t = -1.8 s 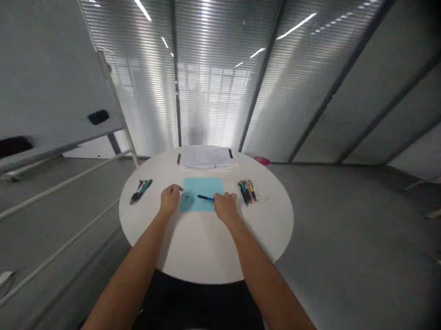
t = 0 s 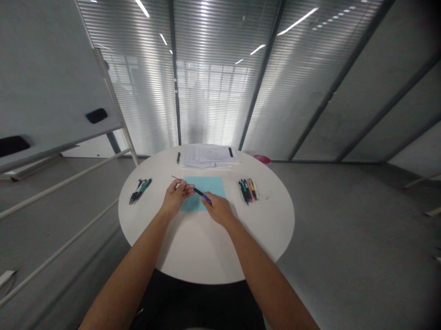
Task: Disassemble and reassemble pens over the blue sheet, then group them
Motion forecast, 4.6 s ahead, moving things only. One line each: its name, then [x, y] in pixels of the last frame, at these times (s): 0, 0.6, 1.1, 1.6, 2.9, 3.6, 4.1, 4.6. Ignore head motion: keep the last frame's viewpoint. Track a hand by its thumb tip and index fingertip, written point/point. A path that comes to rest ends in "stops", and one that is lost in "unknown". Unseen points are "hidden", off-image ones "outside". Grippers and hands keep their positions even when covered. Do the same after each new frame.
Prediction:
blue and black pen: [203, 195] [203, 195] [203, 192] [214, 189] [209, 194] [207, 195] stops
left hand: [186, 181]/[184, 184] [193, 187]/[192, 190] [195, 192]/[198, 188] [180, 192]/[183, 187] [183, 187]/[182, 188] [188, 186]/[186, 187] [191, 189]/[192, 187] [191, 189]/[194, 189]
right hand: [203, 198]/[202, 198] [203, 199]/[203, 199] [202, 197]/[203, 200] [213, 192]/[212, 194] [210, 197]/[211, 200] [207, 198]/[208, 200] stops

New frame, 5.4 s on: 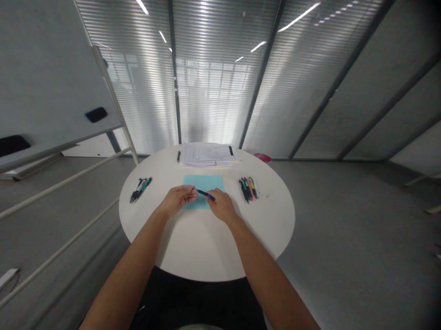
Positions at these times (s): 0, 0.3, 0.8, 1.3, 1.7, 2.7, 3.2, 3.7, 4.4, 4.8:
silver pen tip: hidden hidden hidden hidden hidden [186, 194] [184, 193] [191, 188] [195, 189] [195, 190]
left hand: [192, 188]/[194, 189] [193, 190]/[195, 191] [196, 194]/[198, 195] [197, 193]/[196, 190] [194, 190]/[193, 189] [189, 199]/[190, 193] [187, 195]/[187, 191] [192, 188]/[191, 187] stops

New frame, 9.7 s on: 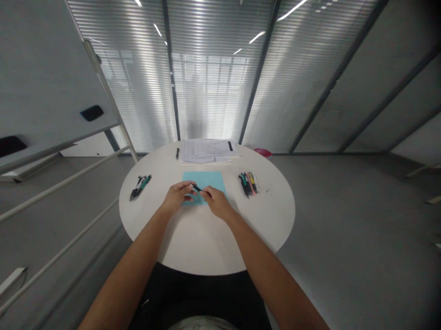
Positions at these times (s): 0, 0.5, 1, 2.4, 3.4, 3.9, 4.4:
blue and black pen: [201, 191] [201, 191] [198, 188] [229, 176] [232, 182] [219, 184] [213, 187]
left hand: [193, 187]/[195, 185] [193, 186]/[194, 185] [189, 183]/[191, 182] [192, 197]/[194, 192] stops
right hand: [202, 193]/[204, 198] [203, 192]/[203, 198] [201, 192]/[202, 190] [247, 168]/[237, 176] [235, 169]/[232, 175] [208, 182]/[209, 183] [207, 186]/[205, 191]

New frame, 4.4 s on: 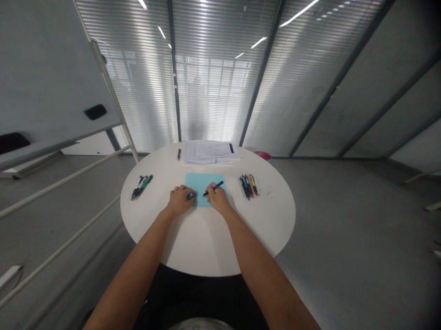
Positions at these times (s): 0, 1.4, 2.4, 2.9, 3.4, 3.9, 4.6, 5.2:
blue and black pen: [214, 188] [236, 187] hidden hidden hidden [242, 185] stops
left hand: [194, 198]/[195, 194] [194, 198]/[195, 194] [193, 197]/[195, 194] [193, 198]/[195, 194] [193, 198]/[194, 194] [193, 197]/[195, 194] [175, 181]/[176, 180] [155, 185]/[150, 183]
right hand: [209, 187]/[206, 192] [245, 173]/[241, 187] unknown

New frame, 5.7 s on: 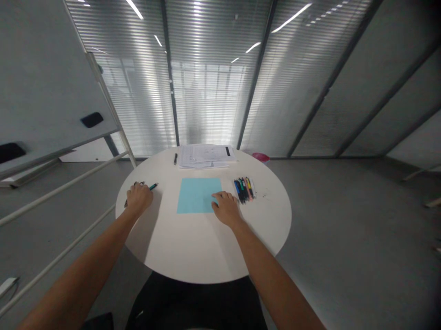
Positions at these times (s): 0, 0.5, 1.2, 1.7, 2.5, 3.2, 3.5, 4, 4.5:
green and black pen: [147, 191] [166, 185] [207, 190] [202, 187] stops
left hand: [149, 191]/[146, 190] [168, 185]/[166, 184] [204, 192]/[207, 191] [187, 187]/[187, 189] [188, 188]/[188, 187] [187, 188]/[186, 186] stops
right hand: [214, 202]/[213, 196] [216, 200]/[214, 195] [213, 185]/[213, 189] [219, 184]/[218, 186] unknown

